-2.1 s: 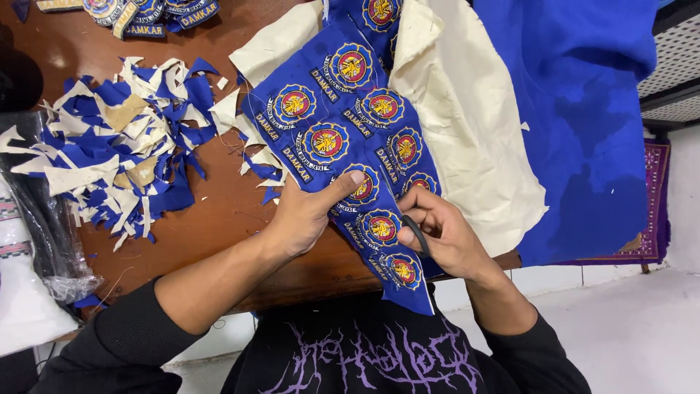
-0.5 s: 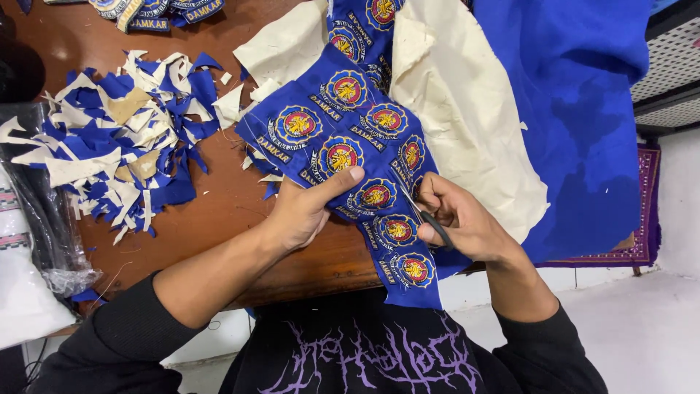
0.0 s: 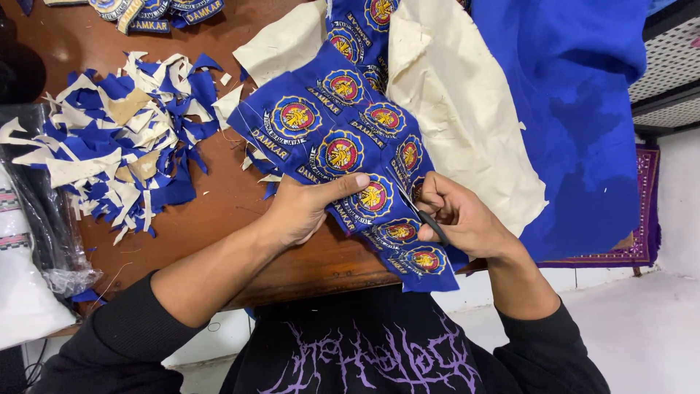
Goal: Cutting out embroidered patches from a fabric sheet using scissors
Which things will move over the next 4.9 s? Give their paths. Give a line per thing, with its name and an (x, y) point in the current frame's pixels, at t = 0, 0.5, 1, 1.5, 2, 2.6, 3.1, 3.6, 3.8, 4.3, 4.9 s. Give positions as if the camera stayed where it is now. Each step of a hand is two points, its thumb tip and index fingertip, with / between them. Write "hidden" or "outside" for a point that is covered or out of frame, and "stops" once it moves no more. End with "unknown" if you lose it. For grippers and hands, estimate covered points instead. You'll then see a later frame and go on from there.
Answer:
black-handled scissors: (421, 214) (419, 208) (419, 208) (420, 205) (416, 203) (412, 201) (416, 201) (412, 199) (413, 198) (409, 199) (415, 197)
blue strip of five embroidered patches: (367, 198) (368, 198) (369, 203) (370, 203) (368, 200) (369, 202) (375, 210) (373, 205) (376, 208) stops
left hand: (372, 176)/(362, 143) (367, 169)/(355, 137) (351, 154)/(341, 121) (353, 158)/(345, 123) (348, 153)/(341, 120) (348, 155)/(343, 125) (356, 161)/(352, 128) (351, 158)/(347, 126) (357, 163)/(356, 131) (352, 156)/(341, 118) (361, 165)/(354, 131)
right hand: (412, 229)/(439, 205) (411, 224)/(440, 199) (410, 220)/(438, 198) (412, 219)/(430, 200) (409, 216)/(433, 194) (403, 215)/(429, 191) (406, 210)/(421, 190) (403, 216)/(425, 188) (402, 212)/(420, 188) (398, 215)/(425, 190) (405, 214)/(424, 186)

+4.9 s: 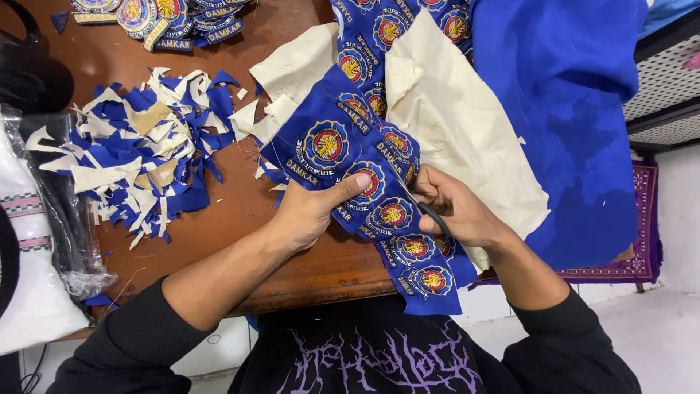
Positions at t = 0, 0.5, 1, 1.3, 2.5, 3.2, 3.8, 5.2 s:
black-handled scissors: (421, 206) (419, 205) (420, 202) (420, 207) (414, 187) (408, 183) (409, 200) (406, 210)
blue strip of five embroidered patches: (387, 216) (386, 217) (390, 219) (387, 221) (389, 215) (385, 215) (367, 220) (369, 226)
blue patch sheet with cream backing: (427, 142) (426, 142) (428, 142) (427, 145) (427, 141) (421, 137) (408, 143) (410, 141)
left hand: (371, 175)/(364, 143) (369, 175)/(365, 142) (373, 182)/(366, 145) (352, 154)/(344, 128) (349, 150)/(344, 126) (326, 140)/(343, 118) (334, 167)/(341, 123) (337, 187)/(347, 173)
right hand: (413, 221)/(430, 196) (408, 220)/(431, 194) (409, 217)/(434, 190) (415, 225)/(441, 195) (408, 202)/(430, 173) (403, 202)/(428, 171) (406, 220)/(431, 183) (411, 236)/(432, 188)

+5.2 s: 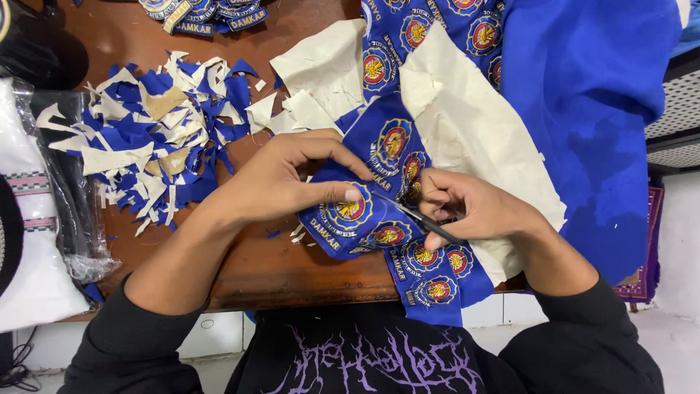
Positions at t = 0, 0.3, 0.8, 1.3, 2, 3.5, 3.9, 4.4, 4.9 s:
black-handled scissors: (421, 219) (421, 220) (421, 214) (416, 211) (408, 209) (394, 207) (394, 206) (431, 136) (361, 126)
blue strip of five embroidered patches: (387, 236) (385, 237) (387, 235) (389, 238) (387, 244) (378, 250) (379, 251) (345, 214) (338, 213)
blue patch sheet with cream backing: (437, 153) (434, 151) (428, 148) (427, 148) (420, 150) (413, 147) (417, 146) (441, 175) (441, 175)
left hand: (358, 194)/(368, 179) (351, 199)/(379, 166) (352, 197)/(375, 152) (354, 203)/(378, 157) (356, 217)/(379, 168) (355, 235)/(382, 185) (355, 236)/(382, 178) (277, 140)/(297, 116) (364, 150)/(375, 106)
right hand: (424, 246)/(450, 199) (424, 247)/(450, 199) (421, 238)/(445, 194) (415, 236)/(435, 193) (411, 236)/(432, 191) (398, 235)/(426, 183) (399, 237)/(429, 190) (423, 167)/(452, 160) (385, 153)/(368, 139)

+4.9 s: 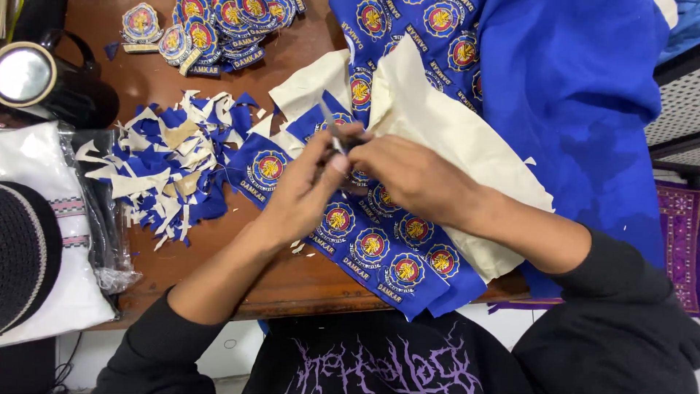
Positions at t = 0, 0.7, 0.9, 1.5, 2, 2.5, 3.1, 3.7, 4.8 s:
black-handled scissors: (339, 140) (280, 133) (265, 127) (273, 125) (319, 148) (335, 156) (393, 113) (429, 93) (456, 108)
blue strip of five embroidered patches: (332, 223) (332, 223) (332, 223) (332, 223) (332, 223) (332, 223) (335, 221) (339, 188) (321, 138)
blue patch sheet with cream backing: (429, 164) (420, 179) (419, 148) (486, 86) (559, 20) stops
left hand: (341, 160)/(352, 122) (268, 124)/(270, 115) (253, 119)/(253, 112) (262, 117)/(263, 107) (313, 140)/(319, 128) (329, 153)/(334, 148) (360, 254)/(379, 218) (356, 193)/(354, 182) (361, 164)/(372, 179)
right hand: (364, 163)/(347, 152) (389, 187)/(416, 166) (418, 165)/(426, 161) unknown

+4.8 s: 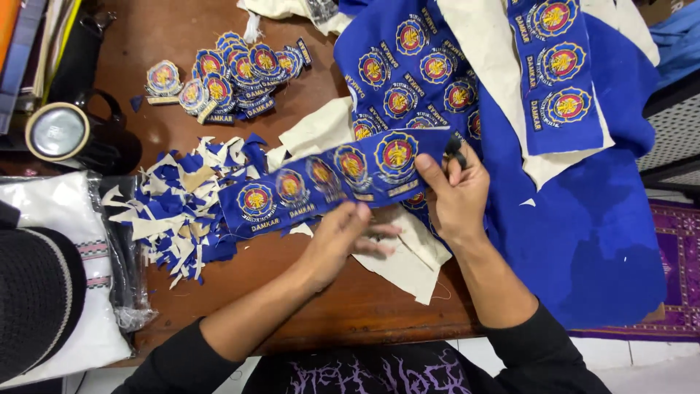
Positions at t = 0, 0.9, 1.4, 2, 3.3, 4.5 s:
black-handled scissors: (453, 151) (408, 149) (511, 117) (395, 187) (421, 162) (368, 215)
blue strip of five embroidered patches: (328, 180) (375, 208) (438, 164) (413, 163) (398, 143) (372, 138)
left hand: (365, 206)/(377, 218) (383, 260)/(377, 265) (390, 231)/(383, 213) (335, 170)/(338, 159) (335, 171)/(335, 165) (298, 154)/(299, 153)
right hand: (421, 156)/(454, 180) (397, 176)/(409, 178) (463, 123)/(481, 143) (385, 204)/(386, 187) (396, 178)/(391, 170) (363, 233)/(364, 245)

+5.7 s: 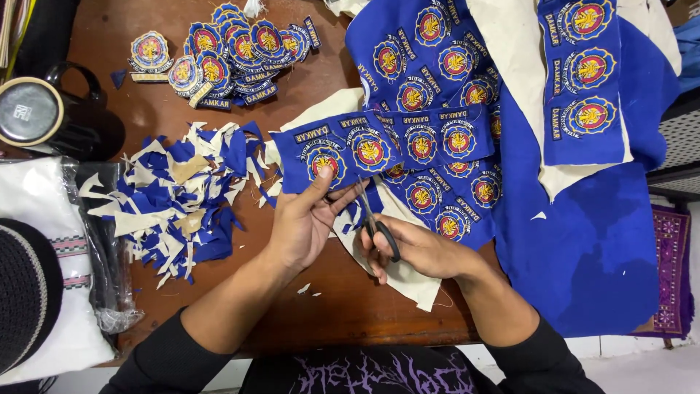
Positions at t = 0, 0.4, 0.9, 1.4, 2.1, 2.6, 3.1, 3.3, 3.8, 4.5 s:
left hand: (331, 169)/(332, 150) (352, 179)/(347, 162) (345, 175)/(338, 155) (338, 176)/(325, 148) (341, 179)/(331, 152) (337, 182)/(330, 157) (343, 185)/(334, 159) (341, 186)/(332, 161) (328, 171)/(325, 151) (336, 175)/(330, 155)

